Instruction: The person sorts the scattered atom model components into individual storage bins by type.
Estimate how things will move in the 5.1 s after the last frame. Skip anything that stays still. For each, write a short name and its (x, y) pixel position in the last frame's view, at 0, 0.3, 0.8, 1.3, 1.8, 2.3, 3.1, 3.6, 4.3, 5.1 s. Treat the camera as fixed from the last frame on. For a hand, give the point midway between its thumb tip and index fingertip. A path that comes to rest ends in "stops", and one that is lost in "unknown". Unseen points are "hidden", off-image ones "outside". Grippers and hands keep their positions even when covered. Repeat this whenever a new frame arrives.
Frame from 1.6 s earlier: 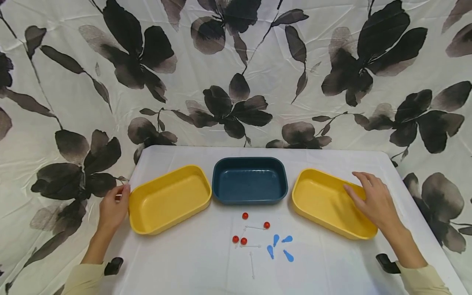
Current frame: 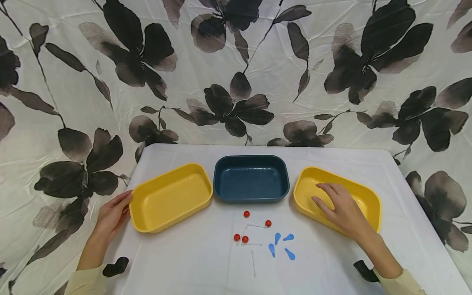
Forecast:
blue teardrop-shaped model piece: (289, 238) (289, 238) (289, 238) (289, 238) (289, 238) (287, 237) (278, 221) (269, 210) (260, 199) (248, 188)
right hand: (307, 193) (298, 197) (286, 206) (278, 218) (276, 231) (277, 237) (269, 221) (261, 211) (252, 199) (241, 187)

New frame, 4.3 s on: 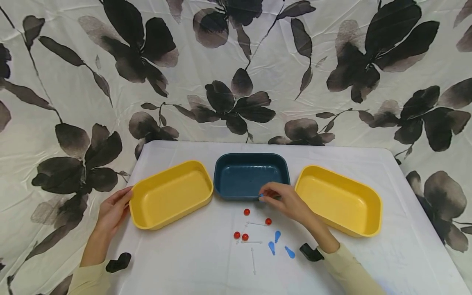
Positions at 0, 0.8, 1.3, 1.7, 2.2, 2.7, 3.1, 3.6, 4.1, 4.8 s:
blue teardrop-shaped model piece: (261, 197) (250, 186) (242, 181) (231, 178) (221, 177) (210, 178) (202, 181) (195, 185) (186, 192) hidden
right hand: (253, 197) (242, 185) (233, 180) (224, 177) (214, 174) (201, 175) (193, 179) (187, 183) (179, 193) (179, 201)

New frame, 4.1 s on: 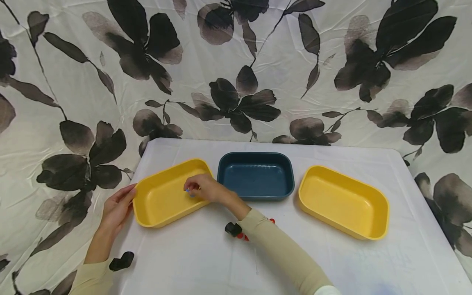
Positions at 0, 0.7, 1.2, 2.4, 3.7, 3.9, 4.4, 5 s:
blue teardrop-shaped model piece: (189, 191) hidden hidden (193, 203) stops
right hand: (182, 191) (183, 199) (184, 202) (187, 192) (208, 190) (212, 193) (221, 201) (237, 207)

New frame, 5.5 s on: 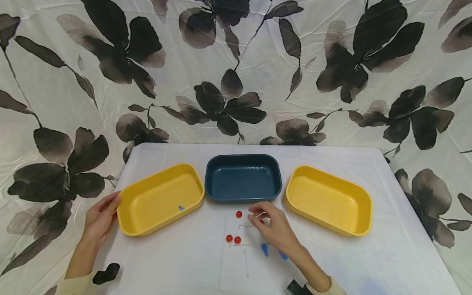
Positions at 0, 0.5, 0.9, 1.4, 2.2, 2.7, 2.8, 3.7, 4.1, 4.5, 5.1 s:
blue teardrop-shaped model piece: (270, 237) (270, 237) (270, 237) (270, 237) (269, 236) (270, 234) (270, 232) (259, 214) (252, 206) (243, 201) (231, 197)
right hand: (242, 213) (259, 219) (264, 226) (263, 232) (260, 235) (261, 233) (261, 232) (250, 213) (245, 206) (235, 201) (224, 197)

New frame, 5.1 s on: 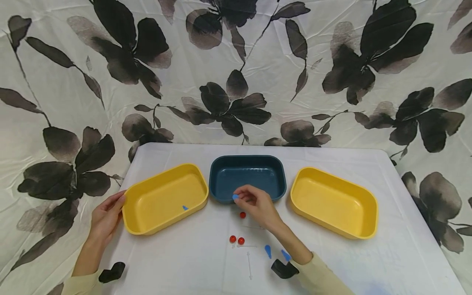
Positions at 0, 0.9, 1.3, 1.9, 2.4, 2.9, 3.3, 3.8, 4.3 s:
blue teardrop-shaped model piece: (236, 197) (218, 188) (212, 185) (200, 182) (186, 188) (176, 193) (171, 200) (170, 206) (173, 209)
right hand: (228, 197) (211, 188) (205, 185) (193, 183) (180, 187) (170, 193) (166, 199) (165, 205) (169, 206)

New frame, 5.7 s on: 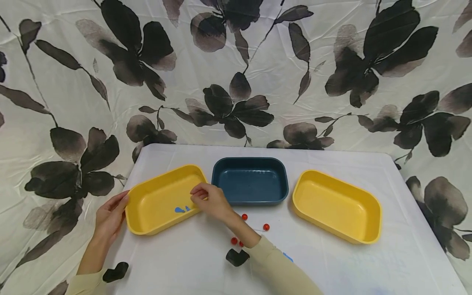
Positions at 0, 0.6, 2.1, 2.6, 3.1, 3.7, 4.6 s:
right hand: (186, 196) (201, 199) (239, 213) (255, 218) (263, 228) (271, 241) (274, 249)

